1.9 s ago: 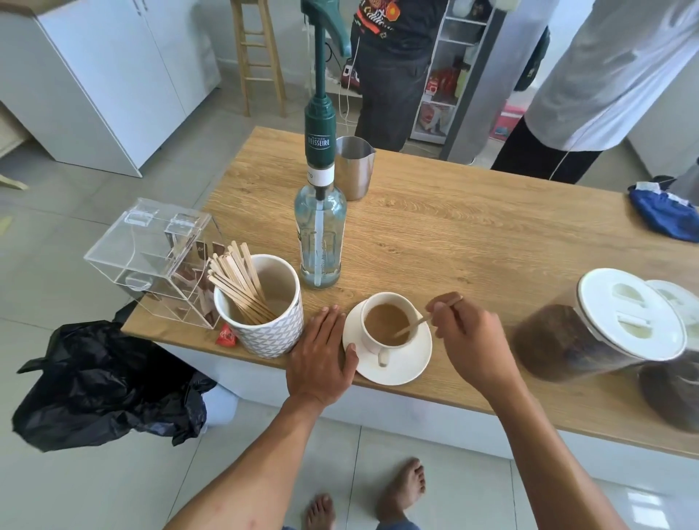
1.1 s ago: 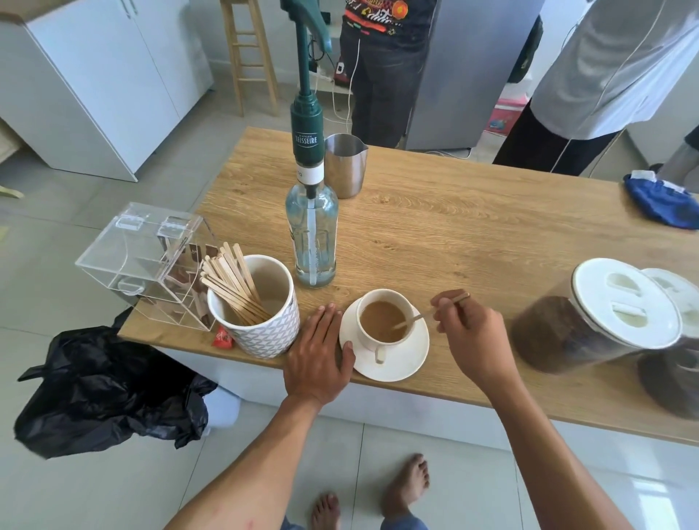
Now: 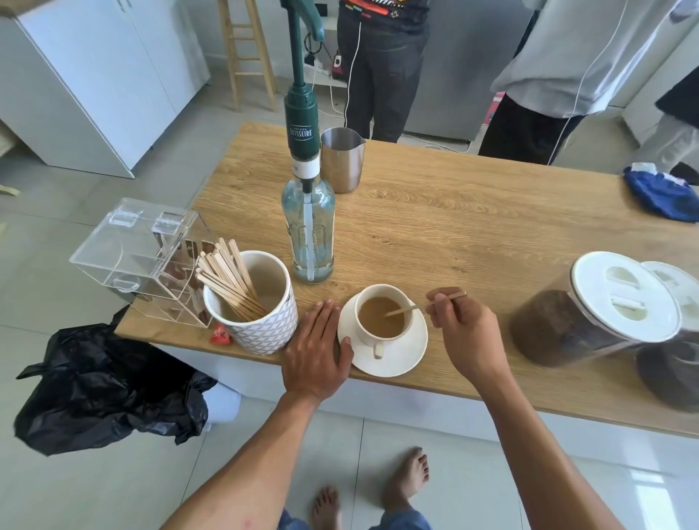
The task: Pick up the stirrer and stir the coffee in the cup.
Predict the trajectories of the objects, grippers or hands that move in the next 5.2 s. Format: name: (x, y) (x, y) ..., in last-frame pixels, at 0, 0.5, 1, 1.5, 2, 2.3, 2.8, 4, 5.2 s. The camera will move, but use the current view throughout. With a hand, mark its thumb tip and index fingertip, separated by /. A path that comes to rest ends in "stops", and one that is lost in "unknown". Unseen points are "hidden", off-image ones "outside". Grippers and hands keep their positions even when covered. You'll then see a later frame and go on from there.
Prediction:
wooden stirrer: (426, 304) (424, 308) (410, 301) (412, 302) (420, 301) (421, 299) (424, 306) (407, 296) (401, 304)
right hand: (443, 298)/(427, 306) (445, 298)/(428, 304) (424, 292)/(412, 303) (422, 296)/(412, 307) (433, 294)/(422, 305) (431, 292)/(418, 301) (438, 292)/(426, 305) (422, 286)/(410, 299) (412, 302)/(401, 307)

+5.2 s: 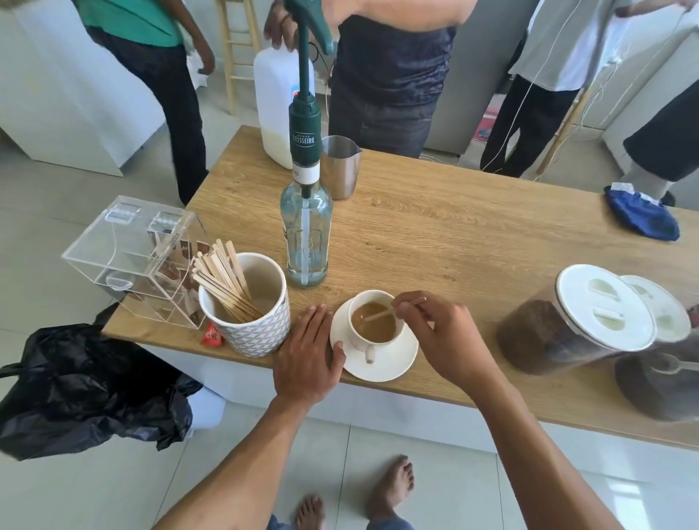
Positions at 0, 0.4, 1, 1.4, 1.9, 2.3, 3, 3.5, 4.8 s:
wooden stirrer: (394, 309) (399, 300) (406, 323) (403, 321) (421, 321) (411, 314) (405, 312) (399, 326) (409, 317)
right hand: (405, 307)/(394, 312) (410, 298)/(399, 300) (418, 314)/(408, 325) (415, 312)/(402, 323) (436, 311)/(423, 321) (427, 309)/(413, 314) (422, 311)/(408, 319) (413, 320)/(401, 331) (422, 307)/(409, 310)

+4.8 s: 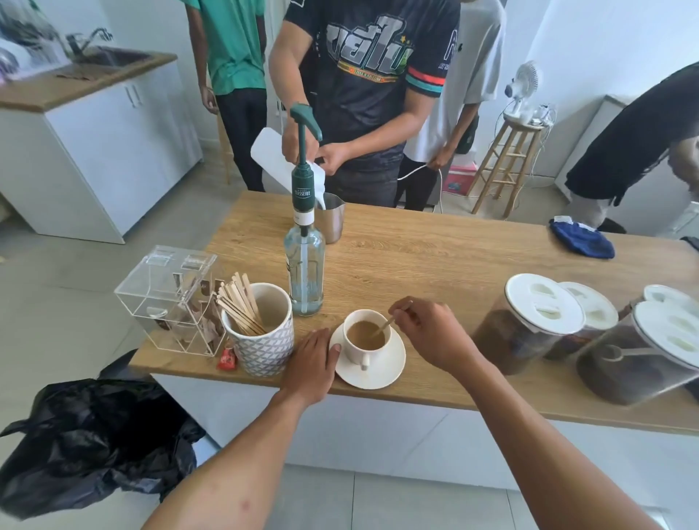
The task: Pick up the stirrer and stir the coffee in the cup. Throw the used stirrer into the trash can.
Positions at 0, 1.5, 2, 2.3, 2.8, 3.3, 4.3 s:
wooden stirrer: (391, 320) (414, 318) (396, 284) (331, 309) (115, 362) (48, 424) (58, 413)
left hand: (335, 343)/(329, 329) (324, 323)/(321, 331) (301, 301)/(297, 313) (205, 321)/(209, 330) (6, 405)/(20, 411) outside outside/(8, 452)
right hand: (400, 311)/(391, 316) (428, 309)/(414, 304) (419, 260)/(404, 265) (345, 266)/(352, 288) (108, 328)/(119, 340) (45, 393)/(54, 403) (62, 391)/(62, 396)

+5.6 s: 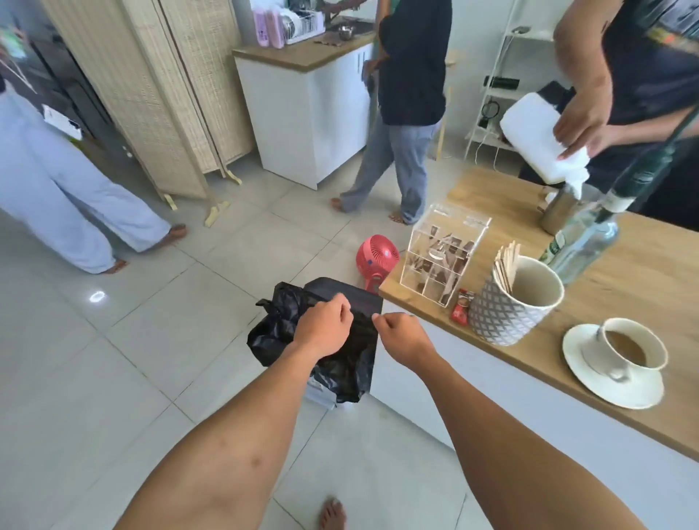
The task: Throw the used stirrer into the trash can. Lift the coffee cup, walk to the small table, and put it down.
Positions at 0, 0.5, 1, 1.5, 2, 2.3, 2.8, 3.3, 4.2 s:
white coffee cup: (625, 349) (625, 349) (625, 349) (625, 349) (625, 349) (625, 349) (625, 349) (624, 354) (668, 380)
white saucer: (613, 366) (613, 366) (613, 366) (613, 366) (613, 366) (613, 366) (613, 366) (618, 377) (659, 400)
left hand: (344, 308)/(345, 315) (496, 379)/(480, 377) (651, 415)/(617, 398) (666, 341)/(631, 332) (635, 305)/(594, 300) (614, 310)/(574, 312) (604, 304)/(567, 329) (600, 316)/(558, 340) (642, 337)/(595, 354)
right hand: (377, 315)/(391, 341) (545, 401)/(570, 443) outside outside outside outside/(680, 383) (676, 330)/(649, 362) (663, 337)/(642, 363) outside/(686, 396)

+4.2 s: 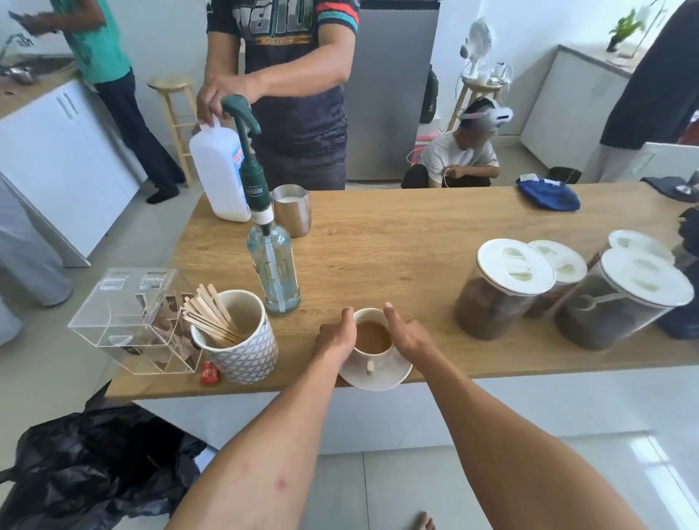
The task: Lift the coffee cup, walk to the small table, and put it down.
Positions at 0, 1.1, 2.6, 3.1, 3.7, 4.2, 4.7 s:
white coffee cup: (371, 338) (550, 414) outside outside hidden hidden hidden
white saucer: (375, 356) (543, 433) outside outside hidden hidden hidden
left hand: (348, 309)/(338, 335) (534, 369)/(509, 388) outside outside unknown
right hand: (387, 305)/(397, 336) (593, 393)/(573, 420) outside unknown

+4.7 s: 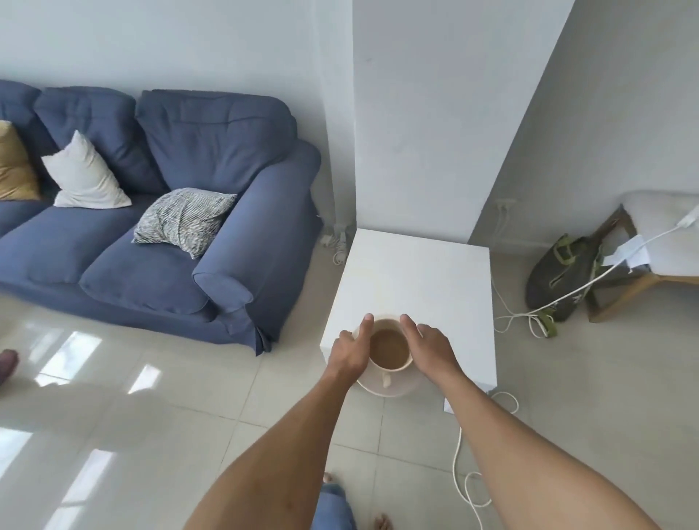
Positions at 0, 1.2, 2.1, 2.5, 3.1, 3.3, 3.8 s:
white coffee cup: (389, 348) (412, 260) (425, 261) (420, 274) (417, 282) stops
white saucer: (389, 358) (411, 262) (425, 260) (421, 273) (418, 279) stops
left hand: (369, 309)/(358, 334) (401, 234)/(395, 254) (413, 242)/(413, 255) (407, 258)/(408, 270) (406, 266)/(407, 281) (406, 268)/(407, 283) (402, 274)/(403, 283)
right hand: (404, 314)/(408, 341) (429, 237)/(427, 262) (438, 245)/(438, 261) (433, 258)/(433, 273) (429, 269)/(439, 273) (430, 267)/(437, 275) (428, 268)/(433, 280)

